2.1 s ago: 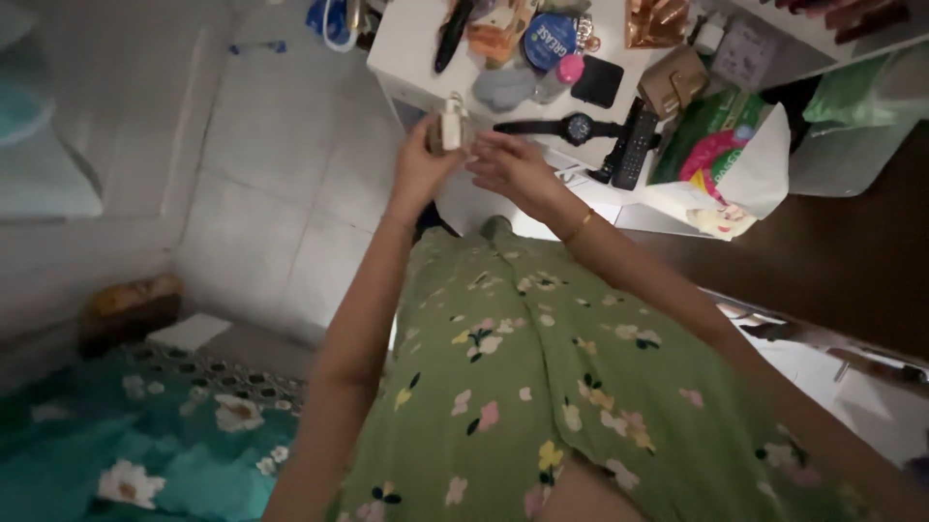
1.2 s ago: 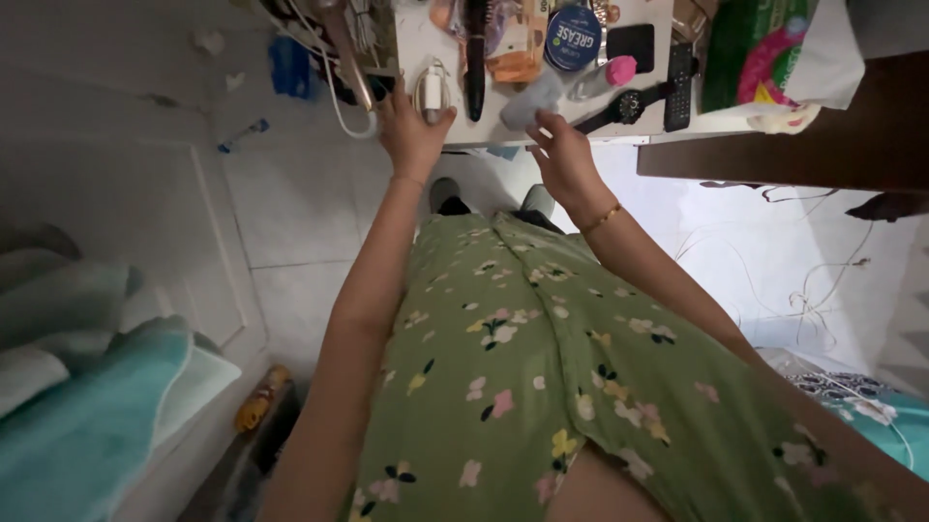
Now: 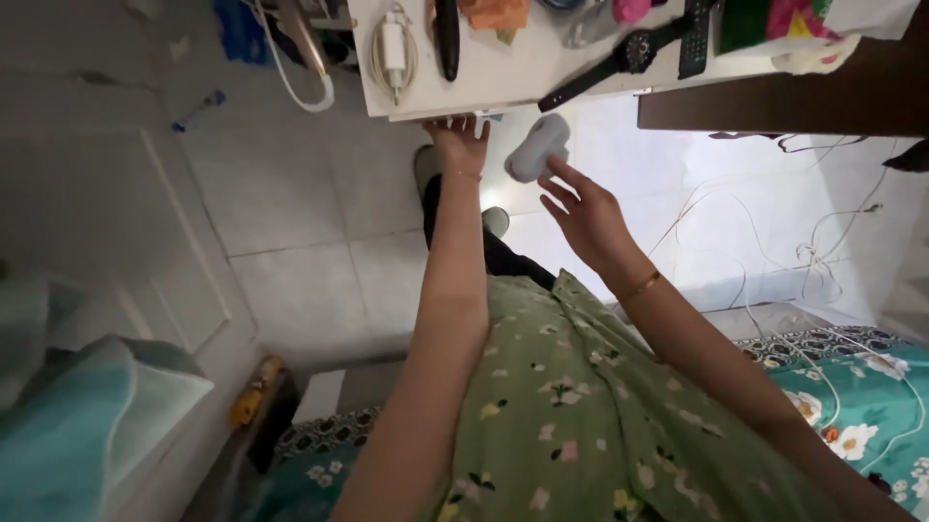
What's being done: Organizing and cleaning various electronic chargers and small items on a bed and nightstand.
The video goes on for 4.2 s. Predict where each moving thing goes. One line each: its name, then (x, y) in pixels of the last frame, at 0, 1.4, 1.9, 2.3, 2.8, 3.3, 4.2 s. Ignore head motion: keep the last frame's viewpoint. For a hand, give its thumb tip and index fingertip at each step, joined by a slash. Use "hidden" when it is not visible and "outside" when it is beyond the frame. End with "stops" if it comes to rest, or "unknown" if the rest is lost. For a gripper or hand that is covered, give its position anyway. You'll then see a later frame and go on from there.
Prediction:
white charger with coiled white cable: (392, 49) (392, 49) (392, 49) (392, 49) (392, 49) (394, 63) (444, 105)
long black hair styling tool: (447, 35) outside outside outside outside hidden hidden
left hand: (420, 119)/(442, 102) (411, 146)/(418, 140) (350, 60)/(349, 38) outside (331, 28)/outside (415, 99)/(370, 51) (589, 227)/(586, 195)
right hand: (575, 176)/(552, 159) (432, 46)/(447, 33) (378, 85)/(394, 79) (307, 42)/(326, 12) (447, 90)/(453, 75) (511, 36)/(500, 40) (658, 246)/(659, 224)

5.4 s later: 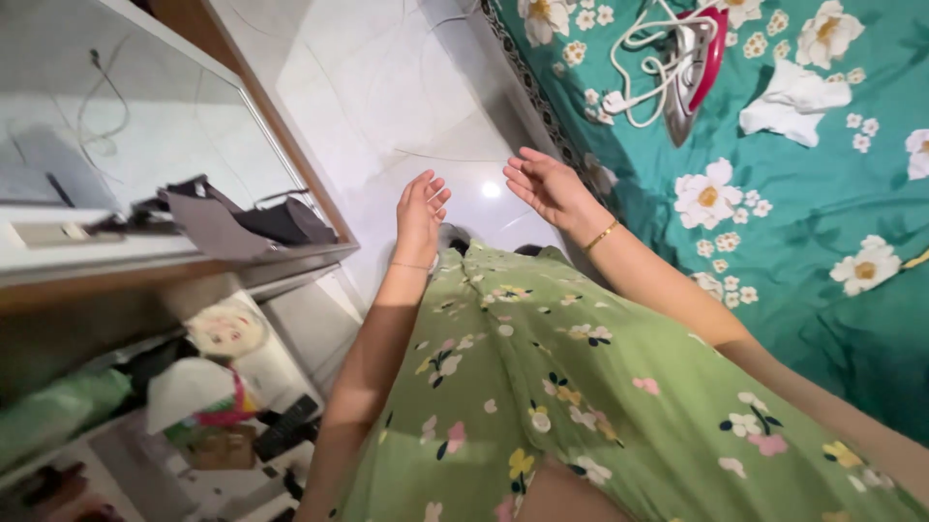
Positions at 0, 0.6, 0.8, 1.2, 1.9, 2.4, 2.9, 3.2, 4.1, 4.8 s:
white wipe cloth: (793, 101) (793, 101) (793, 101) (793, 101) (807, 96) (738, 196) (496, 464) outside outside outside
left hand: (425, 179)/(433, 174) (441, 93)/(453, 95) (474, 61)/(486, 67) (530, 32)/(537, 42) (610, 3)/(610, 18) (724, 161)/(716, 163) (486, 412)/(473, 398) (424, 425)/(413, 415) (402, 512)/(401, 496) (365, 473)/(369, 458)
right hand: (528, 164)/(522, 152) (538, 109)/(535, 100) (566, 78)/(564, 70) (670, 74)/(666, 72) (747, 110)/(759, 114) (707, 240)/(724, 246) (472, 467)/(480, 476) outside outside (300, 507)/outside

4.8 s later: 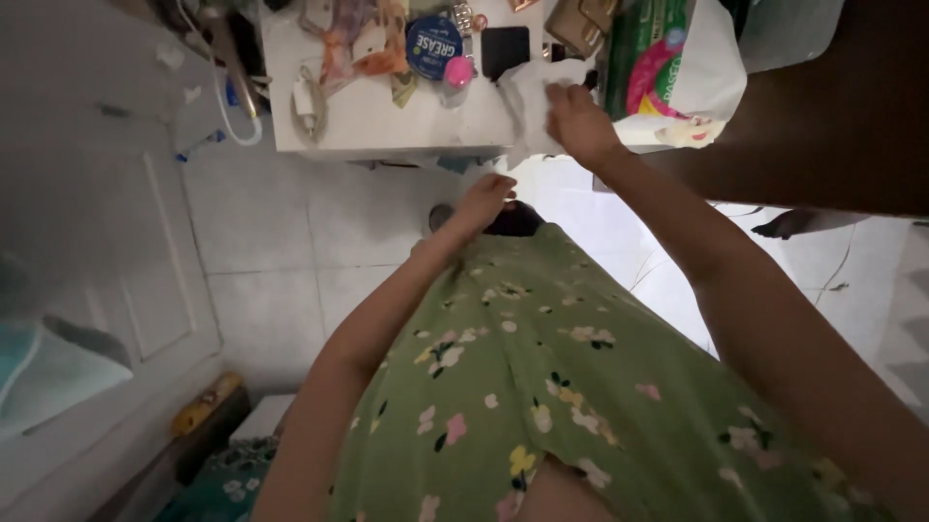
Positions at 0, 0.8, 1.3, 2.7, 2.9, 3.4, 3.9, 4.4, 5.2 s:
white wipe cloth: (534, 99) outside outside (541, 176) (625, 246) (734, 518) outside outside outside
left hand: (510, 180)/(513, 184) (559, 83)/(558, 87) (534, 126)/(531, 123) (487, 198)/(490, 199) (540, 242)/(540, 242) (674, 400)/(671, 399) (705, 474)/(698, 474) (782, 484)/(769, 481) outside
right hand: (549, 123)/(546, 91) outside outside (568, 175)/(573, 165) (638, 266)/(645, 257) (706, 513)/(707, 513) outside outside outside

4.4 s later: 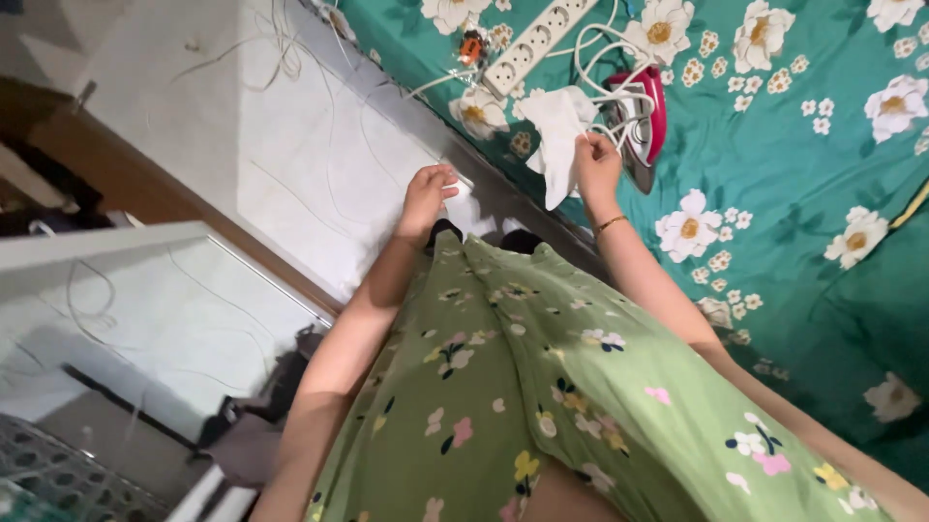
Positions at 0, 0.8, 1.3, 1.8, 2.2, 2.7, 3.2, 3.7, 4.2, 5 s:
white wipe cloth: (557, 133) (745, 105) (714, 47) (697, 1) (697, 1) (684, 60) (715, 50) (725, 59) (752, 70) (626, 314)
white charger with blue cable: hidden hidden hidden hidden hidden hidden outside outside outside (709, 300)
left hand: (442, 172)/(449, 167) (548, 114)/(552, 114) (583, 26)/(579, 26) outside outside outside outside outside outside (660, 292)/(687, 302)
right hand: (580, 138)/(577, 139) (747, 136)/(741, 137) (712, 88)/(706, 90) (676, 117)/(675, 123) (664, 38)/(667, 38) (692, 69)/(704, 82) (724, 67)/(722, 68) (715, 76)/(712, 70) (740, 98)/(750, 83) (660, 321)/(654, 308)

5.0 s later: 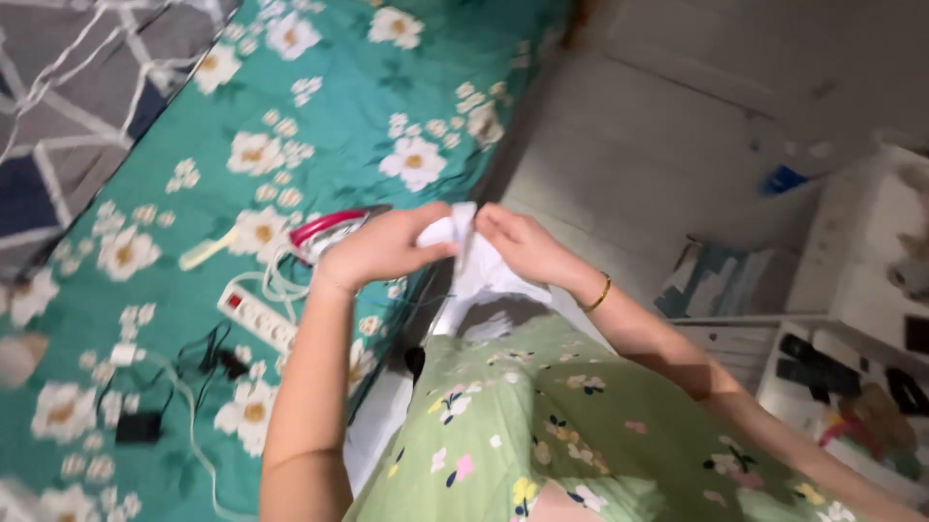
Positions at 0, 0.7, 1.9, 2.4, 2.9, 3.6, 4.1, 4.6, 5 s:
white wipe cloth: (479, 258) (638, 210) (479, 228) (447, 248) (438, 228) (306, 238) (187, 343) (293, 189) (295, 180)
white charger with blue cable: (440, 232) (258, 203) (451, 230) (251, 303) outside (62, 437) (44, 408) (77, 490) outside
left hand: (450, 250)/(455, 221) (280, 201)/(271, 189) (461, 249)/(459, 215) (282, 304)/(276, 279) (15, 477)/outside (112, 423)/(99, 411) (104, 390)/(103, 370) unknown
right hand: (479, 227)/(472, 230) (626, 181)/(618, 194) (479, 216)/(470, 225) (453, 238)/(460, 238) (429, 207)/(433, 213) (283, 225)/(271, 226) (134, 349)/(125, 351) (268, 197)/(256, 202) (290, 169)/(285, 174)

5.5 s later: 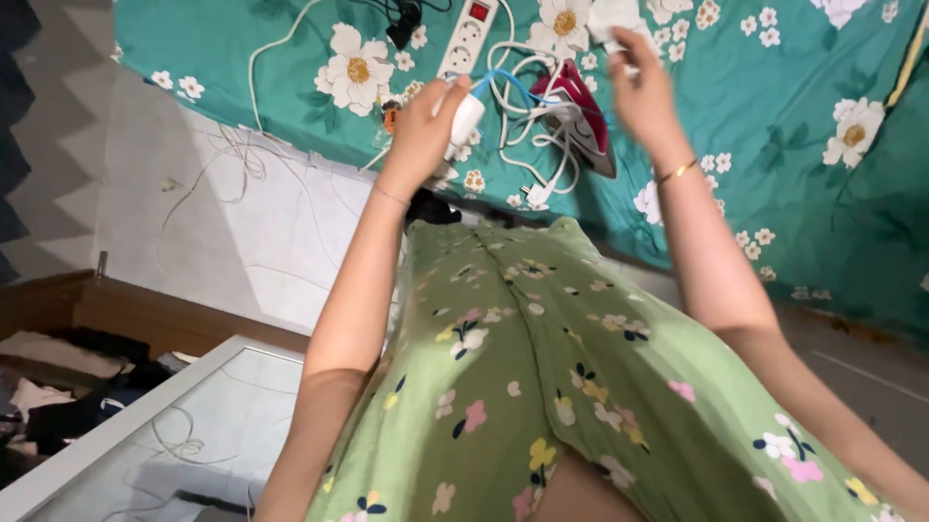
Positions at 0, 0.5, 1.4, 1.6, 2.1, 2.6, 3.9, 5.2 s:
white wipe cloth: (615, 20) (610, 42) (610, 42) (610, 42) (610, 42) hidden hidden hidden
white charger with blue cable: (464, 117) (468, 164) (379, 133) (394, 110) (354, 141) (356, 22) (340, 96) (333, 127)
left hand: (460, 80)/(458, 106) (461, 113)/(479, 146) (360, 100)/(363, 114) (342, 73)/(361, 93) (346, 95)/(360, 104) outside/(358, 11) (342, 59)/(354, 67) (336, 151)/(339, 121)
right hand: (617, 58)/(619, 30) (551, 85)/(541, 94) (407, 60)/(414, 64) (417, 103)/(407, 104) (372, 113)/(379, 109) (333, 150)/(340, 170) (317, 119)/(335, 112) (377, 133)/(373, 115)

